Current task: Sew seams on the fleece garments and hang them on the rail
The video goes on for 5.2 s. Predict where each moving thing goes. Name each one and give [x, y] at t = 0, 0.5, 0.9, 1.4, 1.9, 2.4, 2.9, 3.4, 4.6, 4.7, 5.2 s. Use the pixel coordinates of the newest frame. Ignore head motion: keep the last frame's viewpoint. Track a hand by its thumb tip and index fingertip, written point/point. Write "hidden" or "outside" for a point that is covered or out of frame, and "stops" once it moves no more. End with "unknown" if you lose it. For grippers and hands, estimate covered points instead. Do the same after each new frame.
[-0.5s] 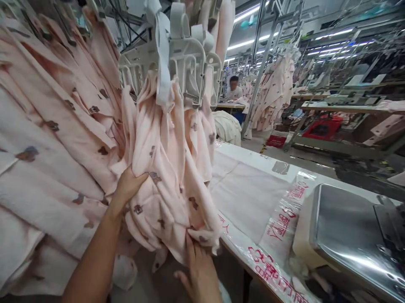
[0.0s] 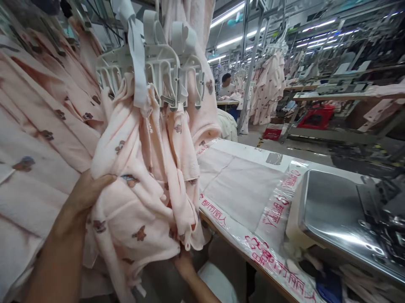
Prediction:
pink bear-print fleece garment: [133, 198] [213, 220] [228, 214] [228, 190] [251, 194] [256, 198] [253, 198] [263, 196] [267, 197] [268, 197] [270, 201]
left hand: [114, 173]/[113, 169] [366, 194]/[353, 203] [261, 159]/[257, 165] outside [393, 239]/[393, 246] [385, 233]/[389, 241] [385, 230]/[384, 235] [393, 232]/[384, 237] outside outside outside

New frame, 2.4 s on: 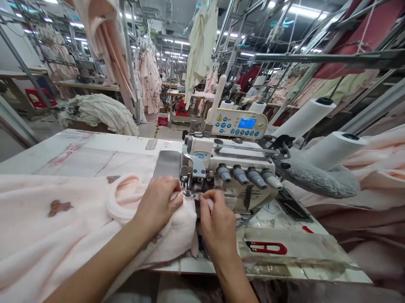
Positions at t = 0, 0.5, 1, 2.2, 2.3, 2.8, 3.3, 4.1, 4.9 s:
pink bear-print fleece garment: [82, 223] [70, 231] [86, 219] [79, 223] [72, 228] [64, 237] [80, 216] [59, 206] [41, 257]
left hand: [178, 193]/[179, 197] [177, 191]/[178, 194] [179, 190]/[178, 195] [172, 253]/[185, 246] [174, 253]/[187, 251] [175, 267]/[190, 265] [173, 180]/[173, 177] [171, 148]/[166, 147] [179, 257]/[177, 244]
right hand: [204, 198]/[201, 200] [192, 216]/[193, 241] [200, 226]/[189, 201] [191, 250]/[193, 225] [193, 251]/[196, 226] [203, 256]/[195, 239] [203, 244]/[194, 240] [170, 259]/[163, 256] [216, 230]/[205, 226]

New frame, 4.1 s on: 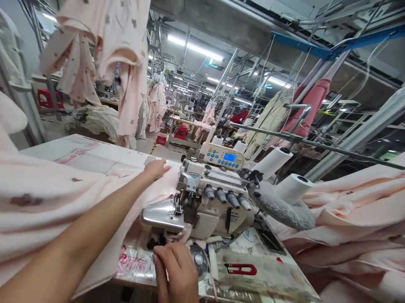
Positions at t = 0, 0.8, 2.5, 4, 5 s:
pink bear-print fleece garment: [63, 202] [53, 239] hidden hidden hidden
left hand: [170, 167]/[166, 165] [168, 258]/[165, 249] outside/[25, 261] [168, 206]/[171, 210] [170, 205]/[170, 211]
right hand: [159, 259]/[153, 258] [199, 242]/[191, 240] [72, 298]/[105, 231] [189, 209]/[186, 221] [182, 228]/[179, 252]

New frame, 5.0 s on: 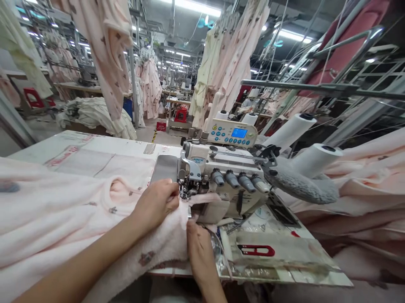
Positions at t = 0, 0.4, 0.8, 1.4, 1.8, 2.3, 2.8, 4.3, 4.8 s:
pink bear-print fleece garment: [79, 215] [75, 217] [83, 216] [105, 201] [94, 205] [76, 232] [65, 243] [69, 198] outside
left hand: [173, 195]/[174, 202] [174, 195]/[174, 201] [176, 196]/[175, 203] [177, 189]/[176, 194] [175, 185]/[175, 190] [170, 266]/[189, 249] [173, 275]/[189, 268] [172, 160]/[171, 157] [133, 187]/[134, 187]
right hand: [189, 219]/[189, 243] [182, 224]/[181, 235] [188, 230]/[191, 212] [194, 222]/[184, 201] [194, 214]/[185, 201] [183, 264]/[176, 255] [190, 264]/[184, 285] [195, 218]/[191, 214] [164, 240]/[159, 239]

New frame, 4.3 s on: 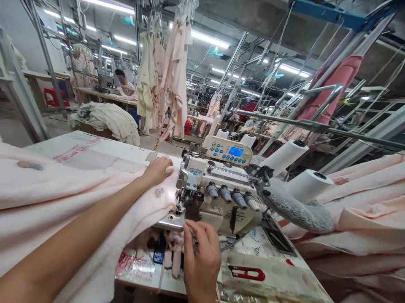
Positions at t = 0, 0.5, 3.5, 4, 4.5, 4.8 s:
pink bear-print fleece garment: [73, 194] [4, 221] hidden hidden hidden hidden
pink bear-print fleece garment: hidden hidden outside [52, 210] [87, 209] [97, 208]
left hand: [173, 169]/[172, 167] [134, 190]/[133, 191] [114, 155]/[110, 164] [172, 221]/[173, 218] [173, 206]/[172, 212] [174, 204]/[172, 209]
right hand: [188, 227]/[184, 223] [156, 245]/[151, 245] outside [183, 218]/[177, 218] [189, 210]/[188, 215] [191, 210]/[188, 216]

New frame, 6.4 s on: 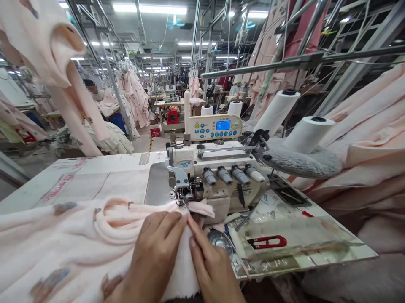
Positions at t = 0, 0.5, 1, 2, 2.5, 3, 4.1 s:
pink bear-print fleece garment: [85, 248] [98, 246] [91, 245] [58, 277] [61, 266] [106, 242] outside
left hand: [176, 224]/[184, 214] [175, 228]/[189, 209] [173, 227]/[189, 211] [185, 269]/[194, 250] [168, 208]/[168, 201] [166, 184]/[164, 182] [125, 209]/[125, 212]
right hand: [195, 241]/[186, 213] [195, 238]/[188, 213] [192, 236]/[195, 216] [198, 277]/[199, 233] [204, 262]/[194, 263] [199, 234]/[191, 233] [167, 256]/[166, 252]

